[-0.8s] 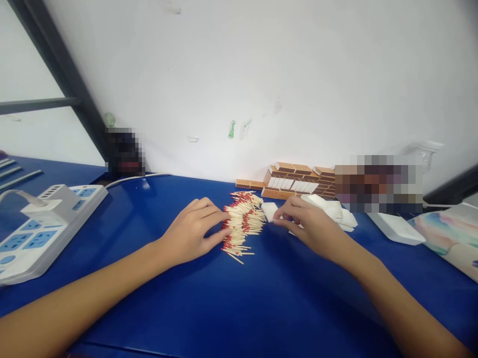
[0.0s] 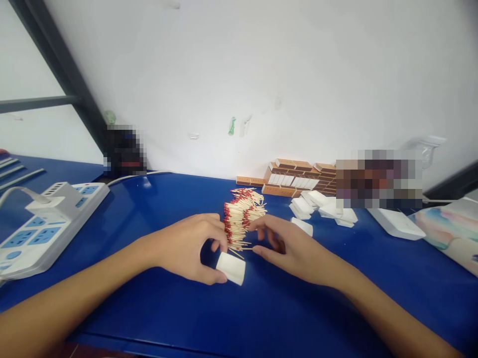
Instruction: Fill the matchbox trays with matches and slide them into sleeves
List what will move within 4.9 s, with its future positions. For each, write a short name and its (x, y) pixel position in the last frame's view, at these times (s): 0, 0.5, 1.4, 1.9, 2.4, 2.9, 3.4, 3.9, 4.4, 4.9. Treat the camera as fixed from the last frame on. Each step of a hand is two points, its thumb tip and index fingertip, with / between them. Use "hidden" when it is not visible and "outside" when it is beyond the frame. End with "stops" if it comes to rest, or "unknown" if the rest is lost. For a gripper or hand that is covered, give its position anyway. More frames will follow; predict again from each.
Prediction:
white matchbox tray: (231, 267) (233, 270) (244, 253) (245, 253) (244, 253) (247, 265) (246, 287) (244, 283) (242, 256) (245, 276)
small bunch of red-tipped matches: (238, 251) (237, 248) (244, 250) (245, 254) (243, 257) (247, 269) (244, 292) (243, 288) (242, 261) hidden
small bunch of red-tipped matches: hidden hidden hidden hidden hidden hidden hidden (244, 241) (249, 240) (245, 274)
left hand: (223, 282)/(223, 260) (224, 287)/(224, 261) (244, 271)/(236, 249) (245, 269)/(236, 250) (247, 271)/(245, 249) (246, 285)/(239, 261) (242, 306)/(233, 278) (239, 300)/(234, 274) (240, 272)/(227, 256) (241, 293)/(235, 268)
right hand: (255, 252)/(250, 238) (243, 247)/(248, 246) (252, 251)/(256, 255) (254, 253)/(258, 259) (245, 257)/(246, 259) (252, 243)/(254, 247) (247, 243)/(243, 239) (255, 237)/(258, 242) (260, 237)/(264, 241) (259, 241)/(261, 243)

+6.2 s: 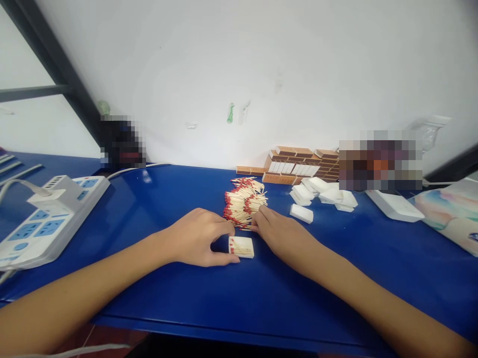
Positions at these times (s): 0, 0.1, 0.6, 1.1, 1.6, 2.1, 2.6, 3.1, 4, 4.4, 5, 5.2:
small bunch of red-tipped matches: (243, 226) (244, 226) (240, 239) (240, 242) (241, 242) (241, 245) (239, 249) hidden hidden hidden hidden hidden
left hand: (238, 260)/(230, 242) (238, 258)/(229, 241) (239, 255)/(228, 239) (240, 258)/(232, 239) (241, 258)/(235, 239) (242, 257)/(236, 238) (241, 260)/(233, 240) (236, 269)/(229, 249) (237, 263)/(227, 246) (237, 259)/(227, 243) stops
right hand: (252, 226)/(257, 229) (254, 224)/(258, 227) (241, 242)/(248, 241) (242, 245)/(247, 244) (242, 247)/(247, 247) (243, 247)/(247, 249) (246, 248)/(244, 251) (254, 230)/(256, 233) (253, 226)/(253, 232) (252, 229)/(250, 229) (253, 228)/(256, 233) (245, 239)/(246, 242)

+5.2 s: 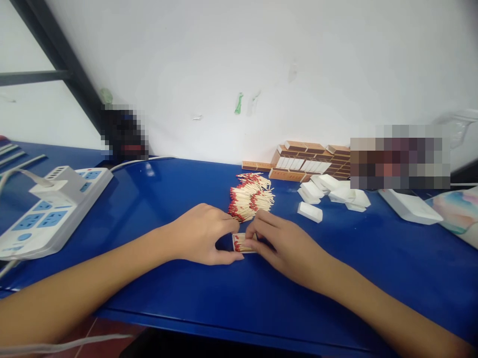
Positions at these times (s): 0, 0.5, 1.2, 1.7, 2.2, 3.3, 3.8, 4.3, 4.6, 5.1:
small bunch of red-tipped matches: hidden (243, 221) (252, 225) (244, 238) (246, 239) hidden hidden hidden hidden hidden
right hand: (251, 237)/(252, 240) (251, 222)/(254, 223) (263, 224)/(268, 226) (252, 236)/(259, 239) (264, 241)/(264, 233) (273, 232)/(272, 237) (255, 243)/(255, 242) (255, 243)/(256, 245) (253, 244)/(255, 246) (253, 244)/(252, 247)

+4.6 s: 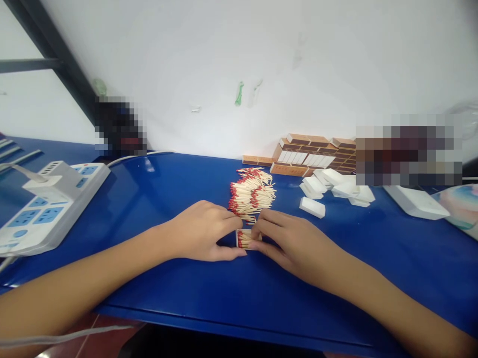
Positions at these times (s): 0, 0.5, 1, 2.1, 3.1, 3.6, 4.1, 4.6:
right hand: (253, 240)/(256, 241) (254, 239)/(253, 243) (251, 240)/(254, 242) (279, 207)/(279, 211) (264, 223)/(269, 226) (266, 222)/(273, 225) (254, 238)/(260, 238) (258, 230)/(258, 232)

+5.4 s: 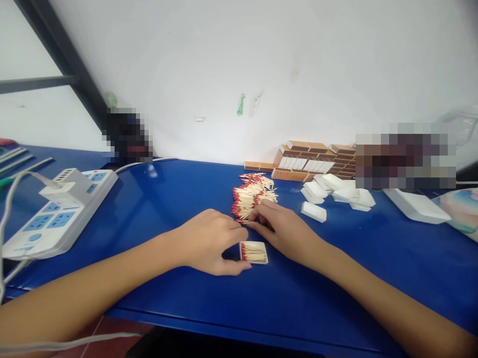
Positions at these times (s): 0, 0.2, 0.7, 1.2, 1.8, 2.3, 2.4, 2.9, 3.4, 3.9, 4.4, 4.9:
white matchbox tray: (253, 253) (252, 247) (248, 233) (249, 233) (250, 233) (254, 240) stops
small bunch of red-tipped matches: (246, 221) (247, 220) (259, 216) (250, 231) (252, 233) (254, 239) hidden hidden hidden hidden hidden hidden
left hand: (248, 264)/(238, 247) (247, 259)/(237, 243) (245, 245)/(234, 231) (248, 245)/(235, 230) (250, 248)/(238, 230) (251, 252)/(240, 233) stops
right hand: (251, 222)/(254, 225) (254, 223)/(259, 226) (271, 218)/(272, 221) (262, 229)/(264, 231) (267, 232)/(270, 236) (260, 232)/(267, 235) (258, 234)/(262, 236) (259, 233)/(262, 237) (262, 237)/(265, 239) (264, 236)/(268, 241) (263, 232)/(268, 236) (261, 239)/(260, 245)

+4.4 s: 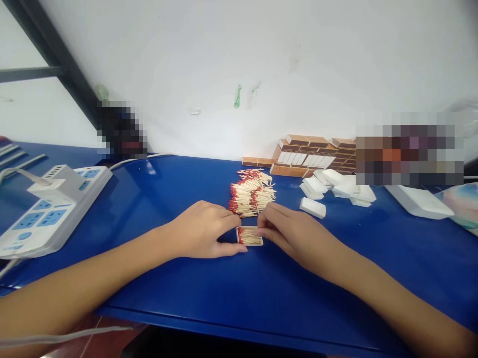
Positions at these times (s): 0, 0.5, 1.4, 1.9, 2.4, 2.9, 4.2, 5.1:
right hand: (260, 228)/(265, 232) (258, 235)/(257, 241) (266, 212)/(271, 215) (264, 212)/(261, 214) (264, 213)/(264, 216) (256, 223)/(257, 227) (258, 216)/(258, 220) (257, 227)/(256, 230)

